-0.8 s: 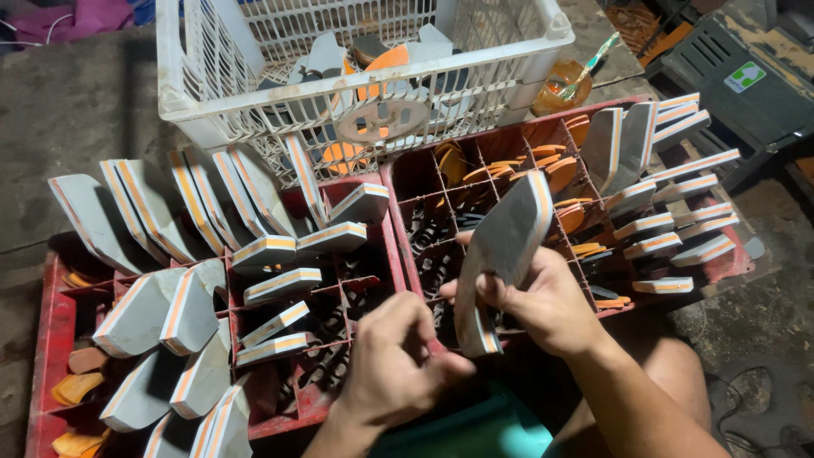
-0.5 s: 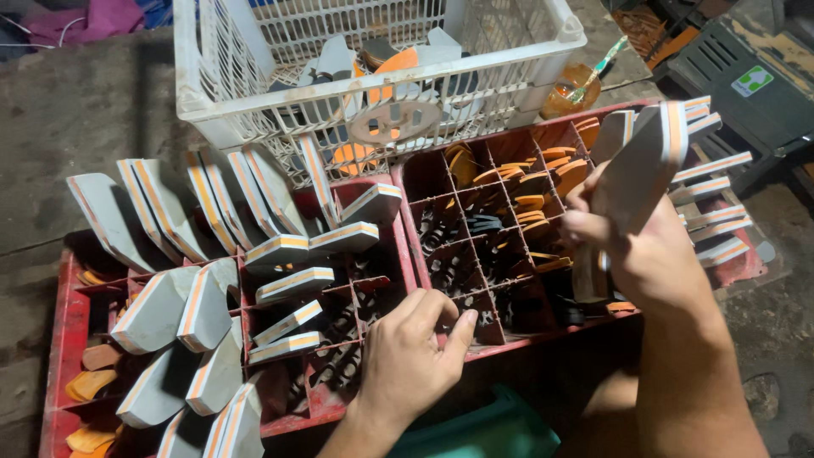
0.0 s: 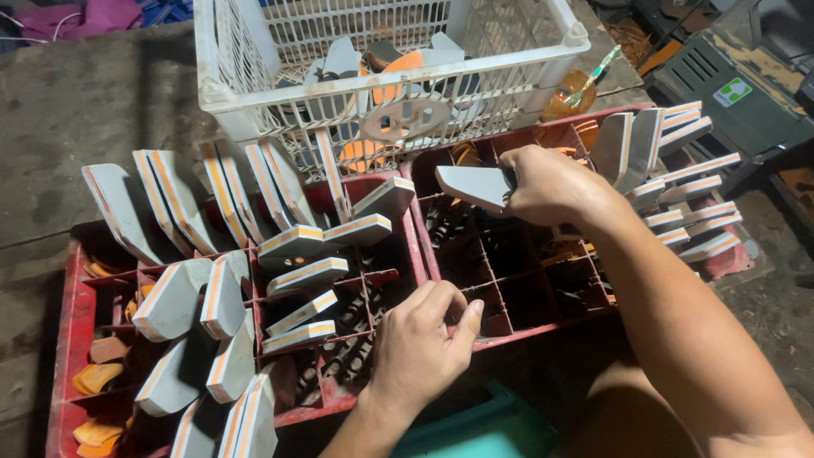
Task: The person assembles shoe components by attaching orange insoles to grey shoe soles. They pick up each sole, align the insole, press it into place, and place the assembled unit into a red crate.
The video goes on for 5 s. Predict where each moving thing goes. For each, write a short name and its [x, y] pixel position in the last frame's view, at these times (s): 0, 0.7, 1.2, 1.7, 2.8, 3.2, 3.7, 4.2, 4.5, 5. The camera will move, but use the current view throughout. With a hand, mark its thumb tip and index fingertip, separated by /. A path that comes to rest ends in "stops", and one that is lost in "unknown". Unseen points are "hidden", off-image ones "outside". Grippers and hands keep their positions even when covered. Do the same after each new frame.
grey layered sole piece with orange stripe: [483, 188] [490, 198] [525, 147] [534, 261] [531, 265] [529, 265] [521, 261] [511, 261] stops
black curved insole piece: hidden hidden [555, 134] [462, 306] [468, 305] [468, 306] [469, 300] stops
left hand: [479, 305]/[459, 314] [478, 304]/[461, 315] [473, 296]/[461, 301] [448, 308]/[451, 290] [484, 328]/[464, 291] [486, 328]/[466, 292] [482, 333]/[465, 295] [480, 326]/[464, 289] [480, 324]/[464, 290] [490, 328]/[465, 285]
right hand: [512, 202]/[507, 182] [520, 195]/[493, 172] [524, 162]/[518, 125] [486, 277]/[484, 240] [496, 291]/[494, 245] [494, 291]/[492, 245] [488, 292]/[488, 248] [485, 292]/[479, 251] stops

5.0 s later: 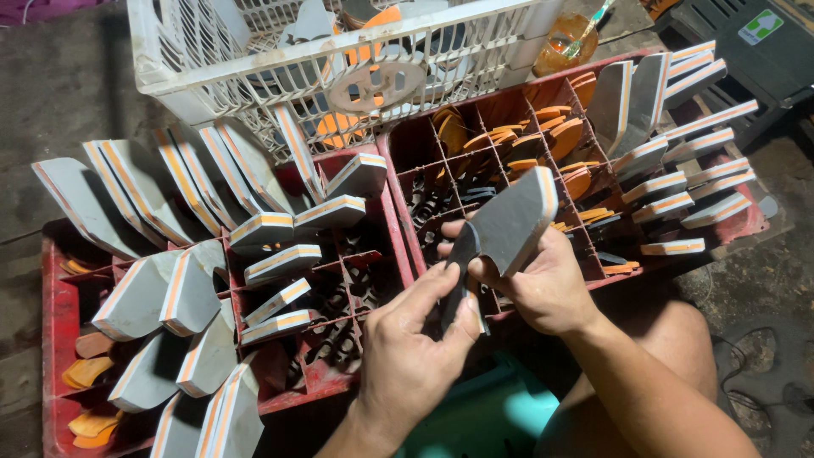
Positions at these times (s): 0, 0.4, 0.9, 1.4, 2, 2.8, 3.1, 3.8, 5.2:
grey layered sole piece with orange stripe: [506, 229] [513, 227] [487, 221] [521, 209] [510, 184] [497, 195] [505, 187] outside outside
black curved insole piece: [457, 272] [472, 242] [490, 248] [512, 254] [489, 266] [469, 267] [476, 268] outside outside
grey layered sole piece with orange stripe: [357, 177] [357, 177] [357, 177] [357, 177] [357, 177] [357, 177] [357, 177] [357, 177] [456, 227]
left hand: [479, 304]/[453, 260] [478, 323]/[459, 249] [451, 302]/[424, 224] [474, 302]/[452, 268] [475, 291]/[467, 280] [443, 280]/[459, 309] [448, 280]/[463, 313] [492, 285]/[471, 300] [460, 276]/[438, 234]
right hand: [476, 265]/[469, 228] [480, 256]/[491, 214] [498, 252]/[491, 229] [516, 253]/[510, 222] [520, 228]/[522, 213] [497, 235]/[493, 267] [507, 238]/[497, 264] [501, 42]/[515, 86] [495, 213]/[485, 188]

